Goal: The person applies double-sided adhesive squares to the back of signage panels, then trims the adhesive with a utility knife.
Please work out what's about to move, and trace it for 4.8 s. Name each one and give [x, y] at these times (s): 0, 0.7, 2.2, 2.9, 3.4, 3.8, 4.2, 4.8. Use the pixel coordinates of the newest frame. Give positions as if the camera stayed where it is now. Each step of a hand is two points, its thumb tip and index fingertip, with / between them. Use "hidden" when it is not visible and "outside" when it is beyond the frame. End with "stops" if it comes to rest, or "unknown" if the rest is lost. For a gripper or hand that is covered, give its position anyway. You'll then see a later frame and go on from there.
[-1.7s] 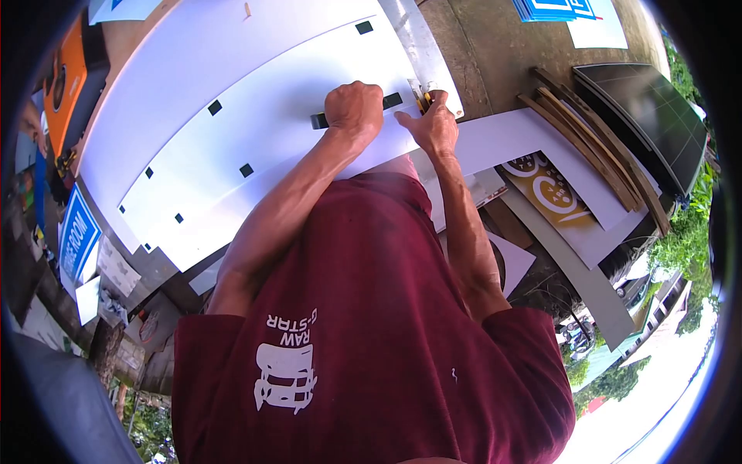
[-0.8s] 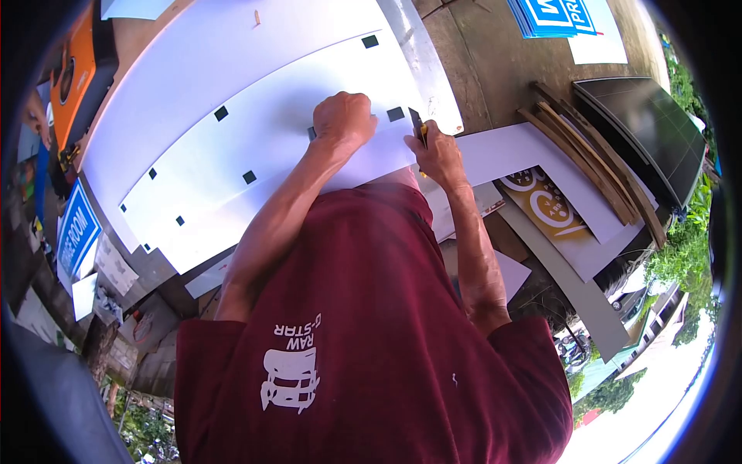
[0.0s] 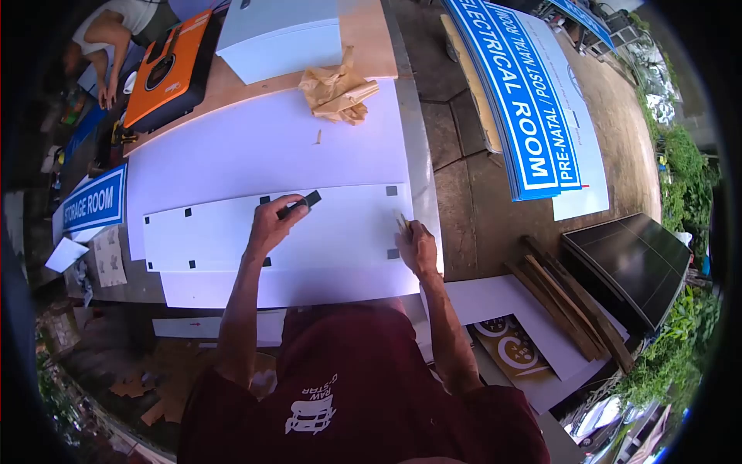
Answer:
blue NTP ROOM sign with white back: [284, 232] [284, 232] [263, 239] [267, 249] [276, 256] [280, 256] [280, 250] [268, 238]
roll of dark double-sided tape: [292, 208] [254, 149] stops
yellow and black utility knife: [405, 229] [376, 160] [381, 165] stops
left hand: [305, 209]/[302, 200] [253, 165]/[246, 148] [217, 275]/[208, 279] [155, 203]/[147, 206] [164, 247]/[158, 249] [231, 282]/[224, 281] [231, 282]/[231, 279] [214, 246]/[215, 257]
right hand: [395, 237]/[409, 228] [364, 166]/[369, 144] [297, 224]/[305, 216] [301, 225]/[299, 218] [412, 231]/[419, 224] [421, 239]/[422, 234] [416, 233]/[419, 234] [428, 218]/[433, 215]

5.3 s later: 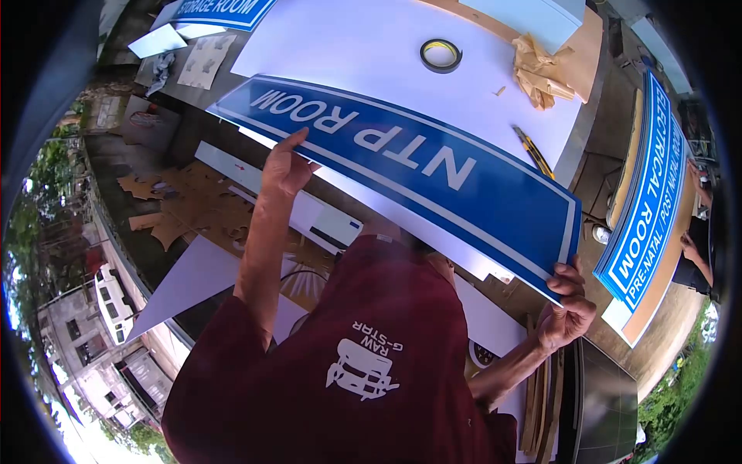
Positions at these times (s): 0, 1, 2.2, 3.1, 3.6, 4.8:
blue NTP ROOM sign with white back: [388, 153] [373, 42] [553, 151] [657, 231] [663, 184] [654, 176]
left hand: [304, 129]/[309, 120] [336, 120]/[337, 87] [632, 334]/[646, 326] [639, 223]/[643, 202] [645, 199]/[649, 180] [610, 223]/[611, 220]
right hand: [555, 306]/[563, 301] [590, 264]/[618, 248] [571, 374]/[576, 369] [654, 273]/[656, 267] [666, 203]/[666, 203] [664, 208]/[671, 209]

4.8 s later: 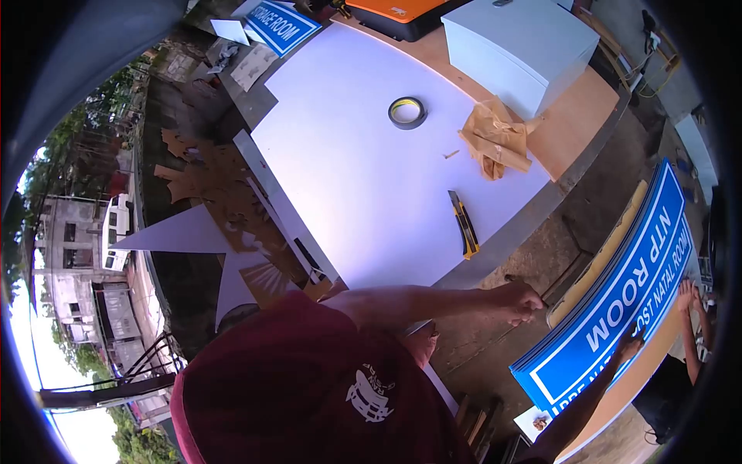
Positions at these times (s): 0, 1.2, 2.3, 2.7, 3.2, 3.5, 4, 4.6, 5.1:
blue STORAGE ROOM sign with white back: [276, 23] [266, 29] [361, 110] [384, 144] [377, 177] [377, 182] [379, 192] [375, 214] [375, 214]
roll of dark double-sided tape: [407, 113] [407, 113] [407, 113] [407, 113] [407, 113] [407, 113] [407, 113] [411, 111] [383, 151]
left hand: [529, 316]/[535, 314] [263, 51]/[264, 53] [265, 84]/[276, 83] [283, 90]/[312, 95] [295, 94]/[310, 93] [287, 133]/[304, 141] [303, 156]/[301, 168] [416, 133]/[415, 116] [370, 163]/[379, 153]
right hand: [636, 322]/[646, 324] [314, 54]/[320, 60] [405, 192]/[417, 179] [403, 267]/[426, 251] [332, 260]/[323, 234] [373, 277]/[356, 256] [403, 296]/[395, 269] [461, 224]/[473, 212] [391, 156]/[404, 152]

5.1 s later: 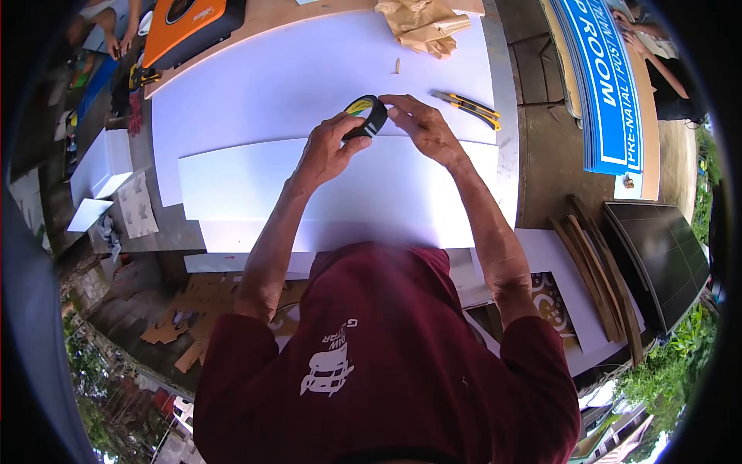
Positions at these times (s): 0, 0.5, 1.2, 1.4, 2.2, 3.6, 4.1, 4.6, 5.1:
roll of dark double-sided tape: [363, 117] [394, 177] [459, 147] [461, 147] [464, 144] [464, 144] [463, 144] [435, 150] [414, 172]
yellow and black utility knife: [468, 108] [468, 108] [468, 108] [468, 108] [468, 108] [505, 151] [492, 173] [514, 180] [504, 158]
left hand: [368, 139]/[363, 123] [408, 192]/[404, 174] [468, 152]/[461, 149] [469, 151]/[462, 145] [470, 144]/[465, 140] [471, 147]/[463, 144] [468, 145]/[462, 148] [468, 146]/[455, 144] [435, 178]/[429, 175]
right hand: [390, 112]/[385, 99] [437, 185]/[434, 179] [494, 153]/[506, 148] [494, 154]/[508, 149] [490, 151]/[505, 146] [506, 166]/[514, 151] [493, 187]/[500, 169] [506, 178]/[505, 178] [487, 151]/[491, 163]

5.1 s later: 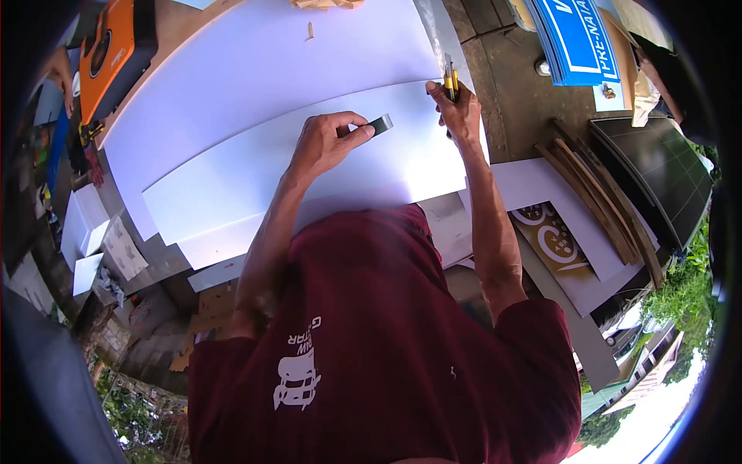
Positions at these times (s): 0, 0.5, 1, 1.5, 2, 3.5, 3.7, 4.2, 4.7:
roll of dark double-sided tape: [344, 131] [396, 156] [409, 161] [413, 160] [413, 159] [411, 159] [396, 163] [350, 160] [289, 176]
yellow and black utility knife: [451, 88] [481, 148] [468, 159] [461, 154] [460, 148] [455, 197] [469, 179] [441, 158] [360, 155]
left hand: [371, 130]/[365, 130] [438, 146]/[425, 149] [427, 163]/[416, 169] [423, 162]/[418, 169] [427, 162]/[420, 157] [427, 161]/[419, 164] [416, 164]/[408, 162] [374, 164]/[370, 160] [319, 167]/[314, 163]
right hand: [426, 85]/[439, 97] [454, 146]/[457, 146] [451, 165]/[457, 165] [448, 162]/[457, 160] [442, 162]/[465, 159] [453, 205]/[463, 205] [456, 185]/[470, 183] [417, 158]/[427, 157] [338, 159]/[344, 161]

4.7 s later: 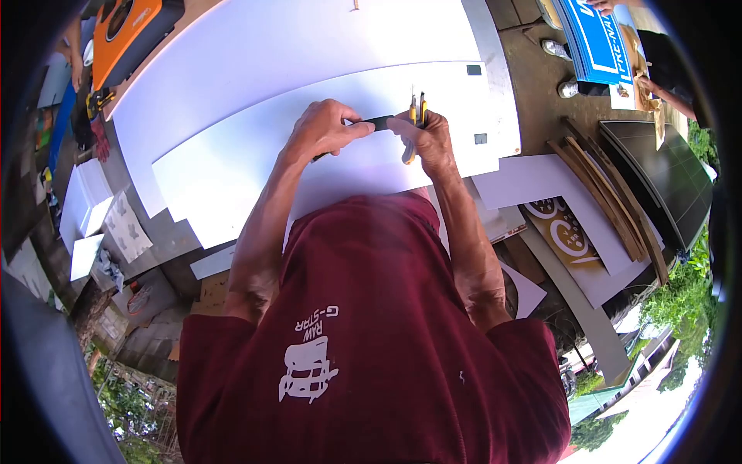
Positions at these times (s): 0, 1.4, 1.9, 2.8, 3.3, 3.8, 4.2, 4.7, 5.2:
roll of dark double-sided tape: [333, 139] [313, 92] [315, 90] [313, 92] [314, 92] [308, 95] [270, 124] [288, 164] [326, 176]
yellow and black utility knife: [416, 119] [368, 68] [375, 66] [358, 94] [357, 94] [376, 93] [368, 74] [362, 169] [399, 169]
left hand: [369, 131]/[359, 129] [326, 87]/[317, 85] [321, 85]/[317, 81] [327, 88]/[316, 83] [329, 87]/[319, 80] [324, 87]/[315, 84] [298, 110]/[293, 108] [317, 164]/[309, 162] [353, 168]/[346, 159]
right hand: [392, 123]/[396, 127] [355, 82]/[371, 84] [355, 84]/[384, 79] [355, 107]/[367, 104] [359, 108]/[366, 105] [370, 105]/[385, 104] [343, 82]/[369, 94] [333, 162]/[341, 162] [376, 162]/[382, 165]

